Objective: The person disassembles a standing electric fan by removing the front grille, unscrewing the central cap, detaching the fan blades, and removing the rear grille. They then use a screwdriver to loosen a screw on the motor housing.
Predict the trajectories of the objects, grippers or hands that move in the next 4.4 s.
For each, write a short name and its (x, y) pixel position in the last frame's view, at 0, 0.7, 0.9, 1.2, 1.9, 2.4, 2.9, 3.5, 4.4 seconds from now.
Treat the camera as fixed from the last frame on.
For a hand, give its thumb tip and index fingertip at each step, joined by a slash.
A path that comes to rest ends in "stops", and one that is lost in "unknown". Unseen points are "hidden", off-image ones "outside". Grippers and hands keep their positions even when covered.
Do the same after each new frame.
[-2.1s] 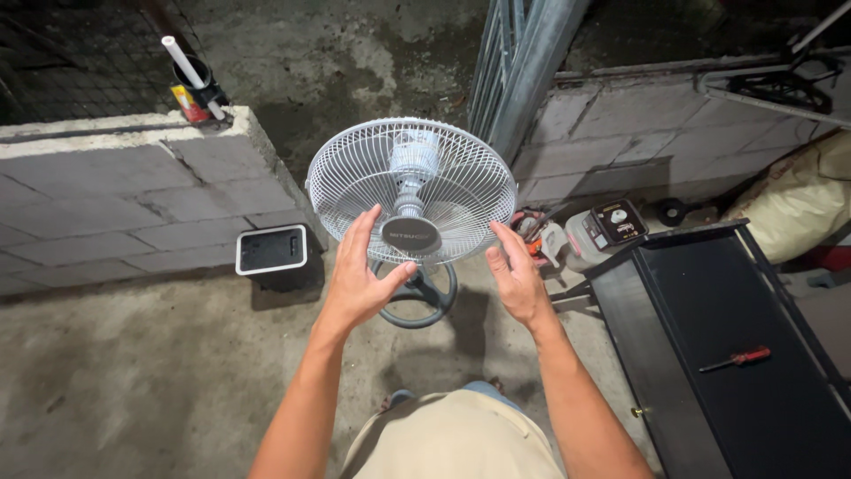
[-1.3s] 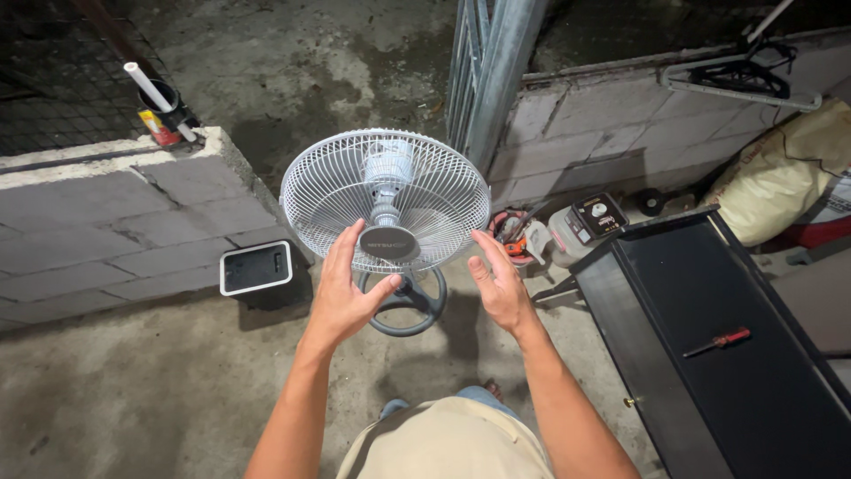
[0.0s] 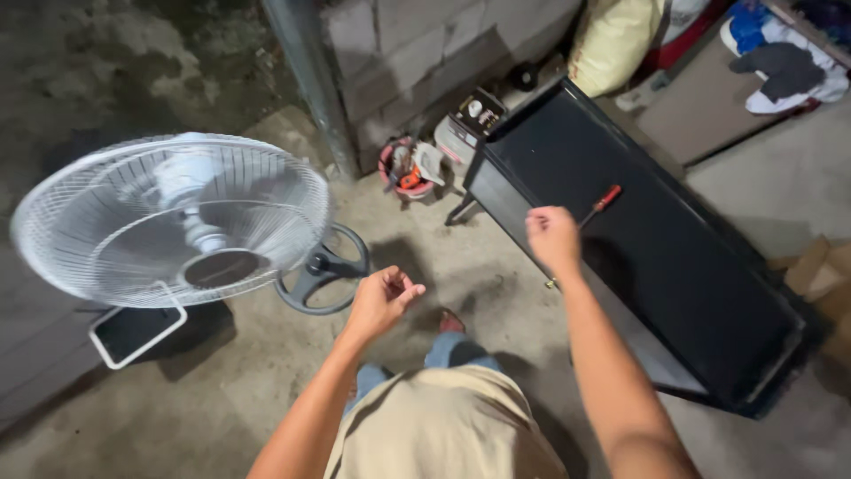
white wire front grille: (193, 242) (193, 242) (193, 242) (193, 242) (203, 235) (207, 240) (196, 243) (157, 264) (189, 258)
standing electric fan: (189, 184) (189, 184) (189, 184) (189, 184) (200, 190) (201, 193) (191, 188) (158, 204) (167, 210)
left hand: (422, 289)/(405, 296) (453, 286)/(444, 288) (413, 282)/(408, 284) (342, 264)/(334, 263) (313, 159)/(305, 155) (314, 163)/(300, 160) (288, 191)/(270, 163) (90, 308)/(53, 302) (65, 282)/(87, 289)
right hand: (530, 218)/(533, 214) (605, 222)/(590, 197) (555, 208)/(543, 189) (399, 206)/(392, 187) (327, 170)/(320, 156) (329, 172)/(334, 166) (316, 177)/(309, 161) (149, 250)/(127, 243) (92, 292)/(19, 252)

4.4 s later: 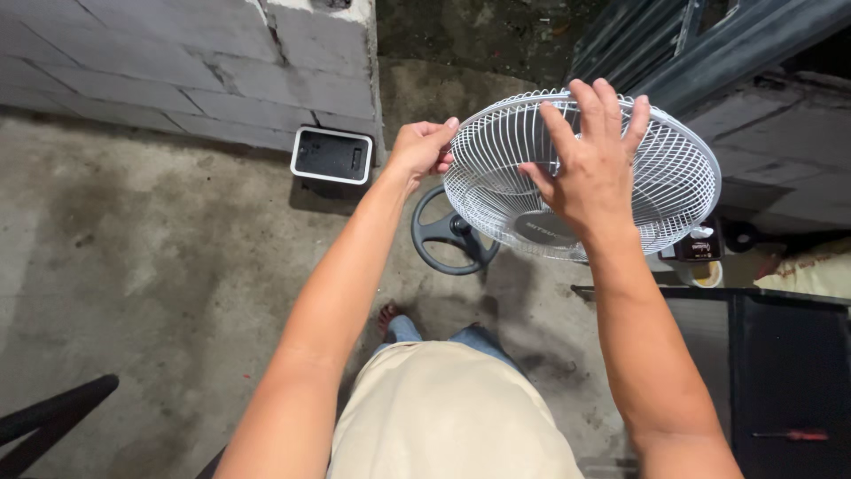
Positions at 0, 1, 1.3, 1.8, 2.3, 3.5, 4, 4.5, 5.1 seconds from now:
white wire front grille: (565, 194) (572, 197) (580, 196) (567, 206) (528, 183) (554, 193) (553, 194) (538, 191) (520, 185)
standing electric fan: (585, 144) (592, 147) (602, 151) (584, 161) stops
left hand: (456, 121)/(455, 138) (459, 125)/(450, 136) (462, 118)/(444, 111) (492, 207)/(445, 175) (466, 249)/(462, 241) (456, 217)/(459, 220) (456, 217)/(456, 218) (450, 222)/(463, 228) (479, 240)/(492, 242)
right hand: (526, 171)/(547, 110) (523, 178)/(540, 117) (528, 176)/(547, 122) (594, 284)/(600, 277) (553, 274)/(543, 267) (556, 261)/(538, 242) (557, 261)/(548, 245) (570, 258)/(562, 249) (581, 258)/(570, 258)

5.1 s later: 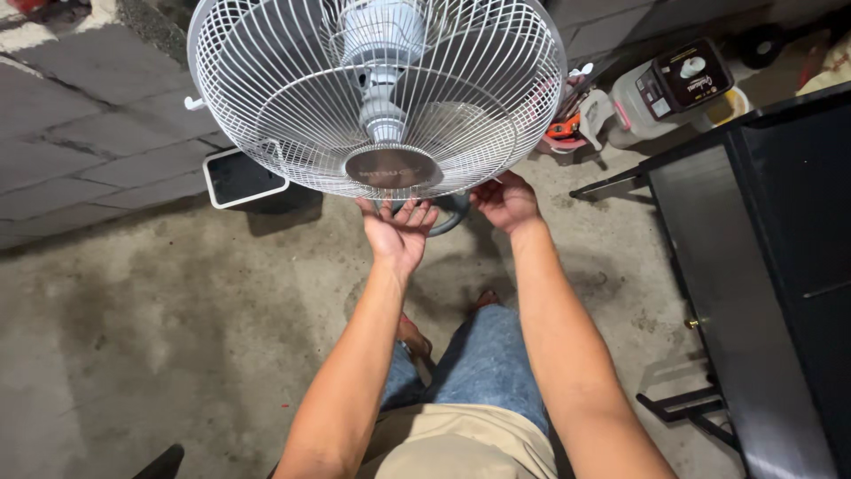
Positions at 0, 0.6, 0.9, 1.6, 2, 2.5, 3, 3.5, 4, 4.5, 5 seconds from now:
white wire front grille: (383, 117) (383, 132) (384, 135) (391, 125) (398, 123) (418, 129) (390, 123) (396, 118) (398, 120) stops
standing electric fan: (382, 47) (388, 58) (389, 67) (385, 53) stops
left hand: (356, 200)/(390, 194) (359, 206)/(397, 196) (358, 207)/(395, 197) (363, 212)/(402, 203) (350, 211)/(387, 195) (273, 179)/(299, 163) (250, 150)/(244, 137) (239, 127)/(238, 107) (248, 126)/(227, 115) stops
right hand: (497, 167)/(486, 171) (483, 166)/(480, 169) (483, 166)/(479, 169) (495, 187)/(486, 185) (489, 184)/(484, 175) (545, 169)/(535, 154) (537, 131)/(531, 125) (558, 104)/(584, 80) (556, 102)/(579, 79) (550, 102)/(575, 82) (549, 102)/(574, 82)

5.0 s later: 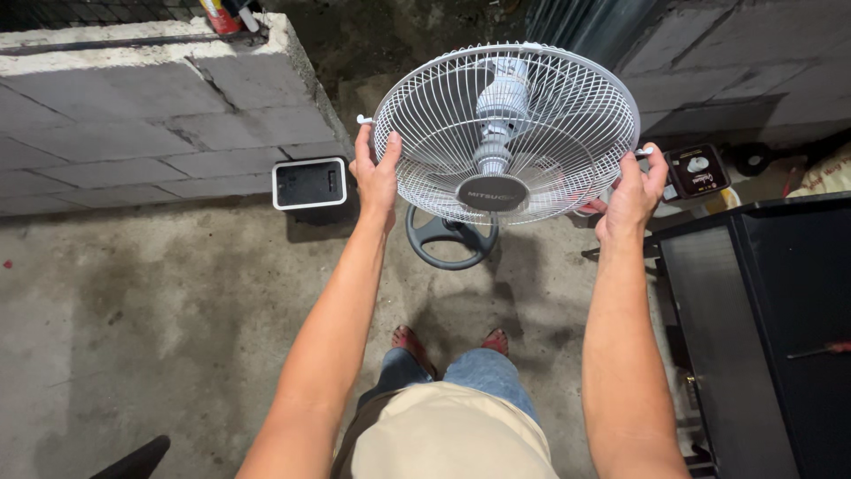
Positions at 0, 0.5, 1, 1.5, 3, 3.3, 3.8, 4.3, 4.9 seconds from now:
white wire front grille: (500, 150) (501, 149) (500, 143) (503, 133) (747, 240) (828, 298) outside outside outside
left hand: (396, 134)/(374, 122) (390, 140)/(375, 127) (389, 144)/(375, 146) (384, 138)/(379, 142) (637, 235)/(606, 177) (733, 266)/(713, 207) outside outside outside
right hand: (630, 154)/(648, 144) (632, 153)/(642, 145) (630, 146)/(628, 154) (630, 142)/(620, 148) outside outside outside outside outside

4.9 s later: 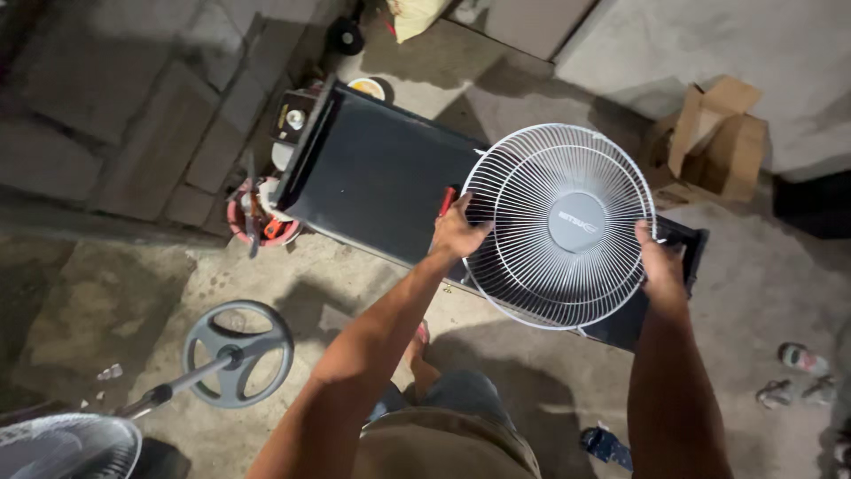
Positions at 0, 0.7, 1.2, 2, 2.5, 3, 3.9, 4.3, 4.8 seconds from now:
white wire front grille: (564, 224) (540, 211) (540, 211) (540, 211) (540, 211) (540, 211) hidden hidden hidden
standing electric fan: (60, 452) (60, 452) (60, 452) (60, 452) (60, 452) (60, 452) outside outside (12, 439)
left hand: (491, 224)/(464, 191) (452, 220)/(434, 199) (247, 309)/(222, 294) outside outside outside outside outside outside
right hand: (642, 222)/(644, 238) (573, 191)/(605, 183) (312, 246)/(317, 224) outside outside outside outside outside outside

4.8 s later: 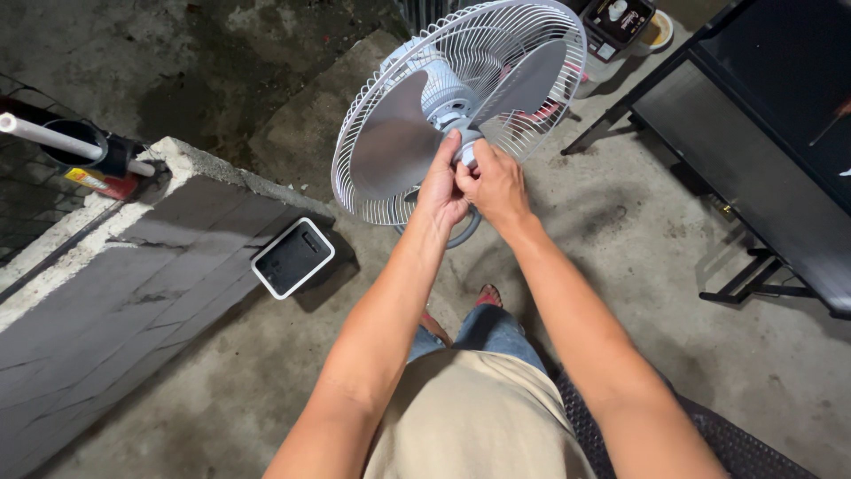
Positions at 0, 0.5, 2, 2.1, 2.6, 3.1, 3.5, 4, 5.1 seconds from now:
left hand: (452, 132)/(468, 138) (450, 136)/(478, 156) (461, 131)/(476, 143) (463, 131)/(478, 142) (456, 130)/(476, 166) (455, 127)/(476, 161) (453, 126)/(480, 148) (451, 130)/(478, 159) (454, 130)/(479, 151)
right hand: (459, 165)/(476, 159) (471, 157)/(475, 168) (476, 147)/(475, 162) (480, 147)/(473, 162) (495, 145)/(479, 166) (481, 150)/(473, 168) (458, 171)/(489, 150) (475, 153)/(472, 164) (460, 166)/(487, 151)

